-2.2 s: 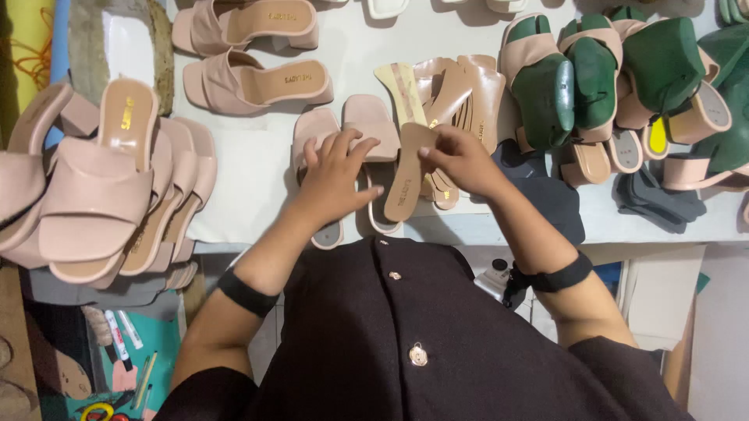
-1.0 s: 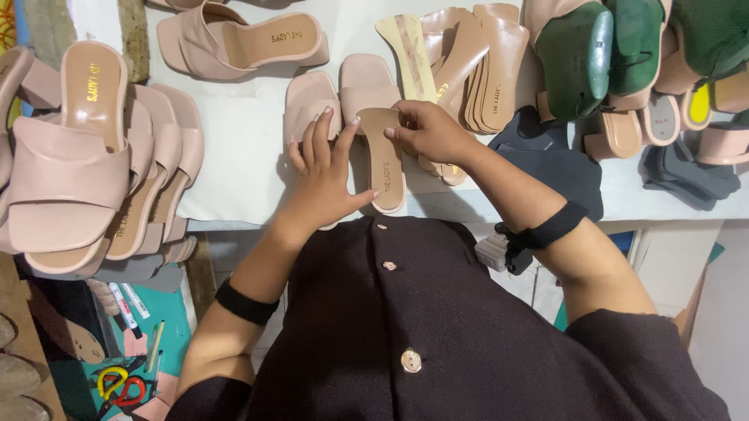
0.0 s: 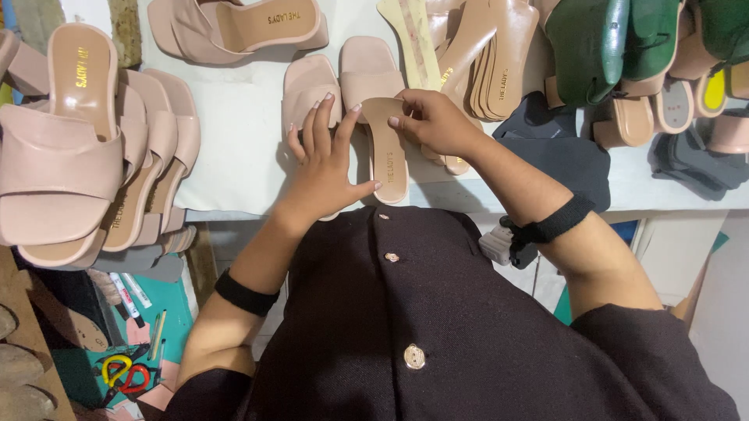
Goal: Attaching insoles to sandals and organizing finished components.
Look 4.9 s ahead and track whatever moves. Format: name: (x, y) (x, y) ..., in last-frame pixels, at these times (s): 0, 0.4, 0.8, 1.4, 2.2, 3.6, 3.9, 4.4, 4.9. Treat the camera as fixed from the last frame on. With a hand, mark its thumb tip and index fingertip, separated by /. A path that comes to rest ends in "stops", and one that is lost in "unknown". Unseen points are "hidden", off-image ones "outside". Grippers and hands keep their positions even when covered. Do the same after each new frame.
left hand: (377, 189)/(355, 110) (380, 194)/(366, 112) (380, 195)/(366, 110) (381, 195)/(369, 113) (383, 194)/(369, 112) (379, 191)/(400, 192) (361, 192)/(398, 196) (384, 189)/(400, 160) (373, 145)/(378, 130)
right hand: (390, 121)/(392, 118) (390, 121)/(398, 122) (389, 122)/(392, 119) (392, 138)/(393, 121) (389, 133)/(396, 123) (389, 135)/(395, 123) (389, 136)/(395, 126) (398, 133)/(394, 122) (400, 140)/(396, 129)

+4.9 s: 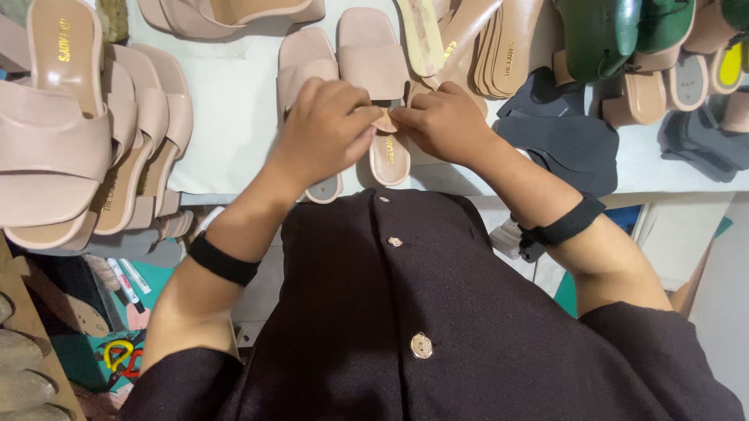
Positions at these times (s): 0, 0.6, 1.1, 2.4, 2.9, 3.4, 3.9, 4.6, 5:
tan insole with gold lettering: (387, 140) (390, 140) (384, 139) (382, 141) (379, 142) (372, 123) (371, 123) (378, 118) (378, 116)
left hand: (372, 132)/(377, 116) (372, 122)/(374, 110) (370, 119)/(358, 110) (371, 125)/(361, 118) (380, 143)/(357, 109) (364, 174)/(376, 128) (353, 190)/(375, 161) (355, 178)/(376, 157) (373, 171)/(378, 137)
right hand: (400, 127)/(396, 115) (418, 126)/(397, 101) (418, 132)/(393, 101) (408, 130)/(393, 105) (410, 132)/(393, 96) (432, 159)/(386, 126) (423, 177)/(378, 160) (424, 177)/(392, 161) (402, 164)/(393, 142)

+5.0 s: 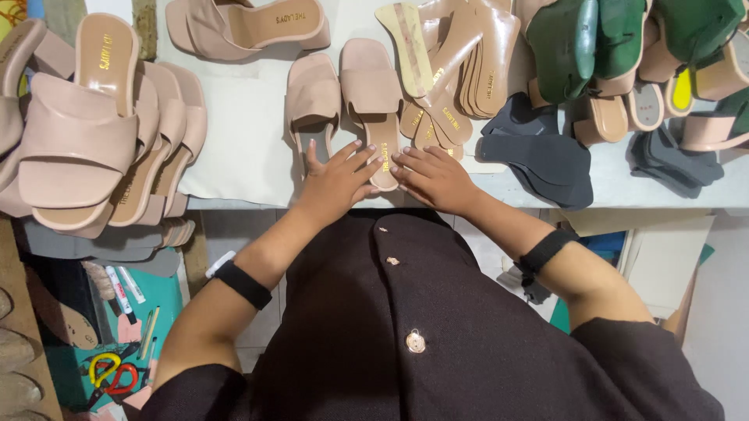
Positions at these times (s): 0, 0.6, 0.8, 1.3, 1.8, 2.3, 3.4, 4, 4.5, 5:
tan insole with gold lettering: (382, 144) (384, 158) (386, 159) (387, 154) (389, 160) (390, 161) (385, 141) stops
tan insole with gold lettering: (495, 63) (495, 63) (495, 63) (495, 63) (495, 63) (495, 63) (495, 63) (489, 66) (487, 47) (505, 46)
tan insole with yellowish glued underside: (408, 49) (408, 49) (408, 49) (408, 49) (408, 49) (408, 49) (408, 49) (408, 49) (411, 64) (430, 5)
left hand: (375, 194)/(380, 163) (376, 197)/(386, 148) (377, 197)/(383, 149) (381, 198)/(381, 154) (383, 200)/(384, 159) (380, 201)/(380, 162) (386, 166)/(382, 143) (395, 106)/(393, 67) (401, 68)/(416, 64) (403, 28)/(411, 24)
right hand: (402, 187)/(394, 167) (392, 191)/(393, 153) (390, 194)/(391, 139) (396, 195)/(393, 126) (401, 197)/(380, 129) (398, 198)/(390, 130) (483, 110)/(490, 88) (457, 63)/(465, 50) (456, 57)/(473, 38) (520, 46)/(527, 39)

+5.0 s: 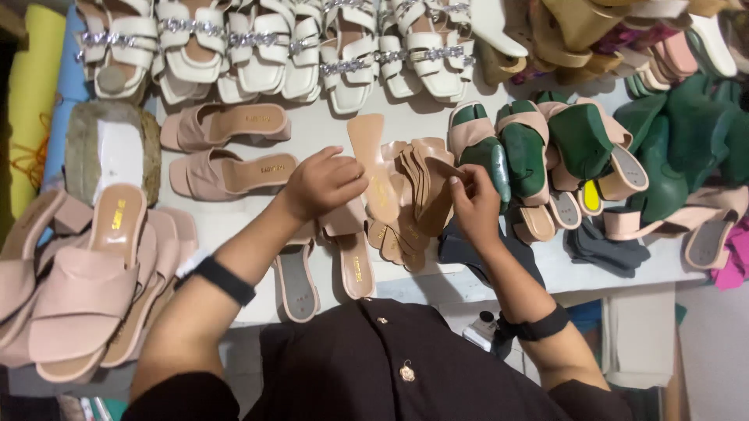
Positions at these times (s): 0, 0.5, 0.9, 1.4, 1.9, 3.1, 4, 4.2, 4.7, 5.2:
tan insole with gold lettering: (437, 194) (386, 206) (386, 242) (381, 239) (371, 236) (380, 175) (496, 202) (545, 225) (555, 255) (532, 242)
tan insole with yellowish glued underside: (374, 170) hidden hidden hidden hidden hidden (405, 210) (405, 210) hidden hidden
tan insole with gold lettering: hidden hidden hidden hidden hidden (340, 155) (289, 95) (307, 113) (422, 197) (408, 197)
left hand: (356, 183)/(361, 181) (360, 230)/(363, 233) (349, 211)/(358, 207) (349, 233)/(355, 223) (340, 228)/(348, 221) (307, 173)/(312, 170) (231, 114)/(234, 115) (286, 126)/(293, 123) (416, 176)/(420, 182) (420, 185)/(413, 161)
right hand: (454, 179)/(459, 173) (407, 199)/(411, 165) (393, 203)/(386, 192) (392, 196)/(383, 188) (379, 193)/(370, 184) (400, 184)/(403, 190) (539, 219)/(538, 225) (563, 230)/(563, 234) (582, 261)/(586, 262) (549, 247)/(553, 245)

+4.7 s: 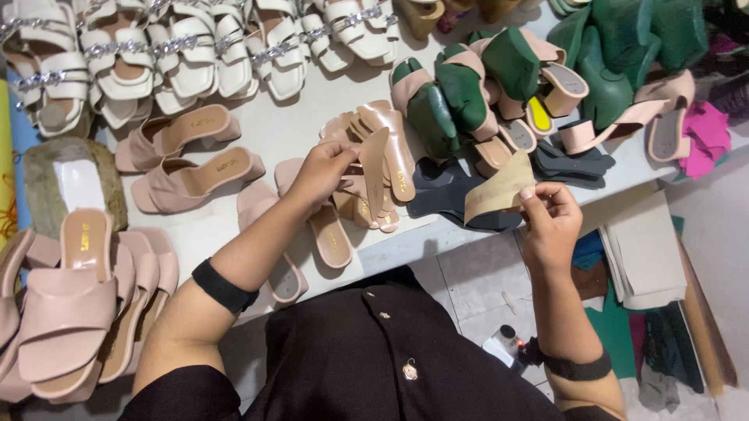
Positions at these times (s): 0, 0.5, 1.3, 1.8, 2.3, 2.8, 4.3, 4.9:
tan insole with gold lettering: (496, 191) (466, 182) (220, 300) (223, 292) (232, 282) stops
left hand: (355, 149)/(362, 154) (348, 153)/(340, 132) (216, 302)/(213, 286) (221, 328)/(196, 302) (244, 324)/(244, 323) (249, 322)/(249, 321) (250, 315)/(246, 320) (250, 316)/(244, 320)
right hand: (525, 191)/(530, 192) (488, 185)/(492, 182) (240, 299)/(209, 251) (218, 274)/(220, 267) (221, 268)/(229, 260) (236, 257)/(243, 244) (230, 258)/(234, 247) (230, 259)/(234, 248)

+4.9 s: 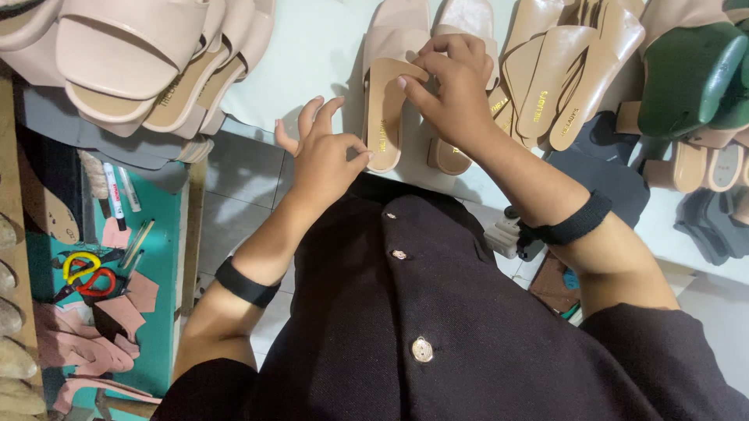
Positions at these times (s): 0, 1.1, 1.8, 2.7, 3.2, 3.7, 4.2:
tan insole with gold lettering: (385, 112) (385, 114) (382, 117) (381, 124) (383, 131) (383, 139) (382, 141)
left hand: (371, 160)/(363, 159) (357, 173)/(377, 176) (384, 176)/(387, 155) (378, 171)/(390, 152) (381, 170)/(371, 100) (384, 174)/(381, 102) (381, 178)/(379, 105)
right hand: (404, 84)/(412, 74) (403, 87)/(412, 73) (406, 97)/(408, 96) (398, 102)/(388, 97) (406, 100)/(398, 82) (406, 140)/(390, 102) (396, 128)/(411, 115)

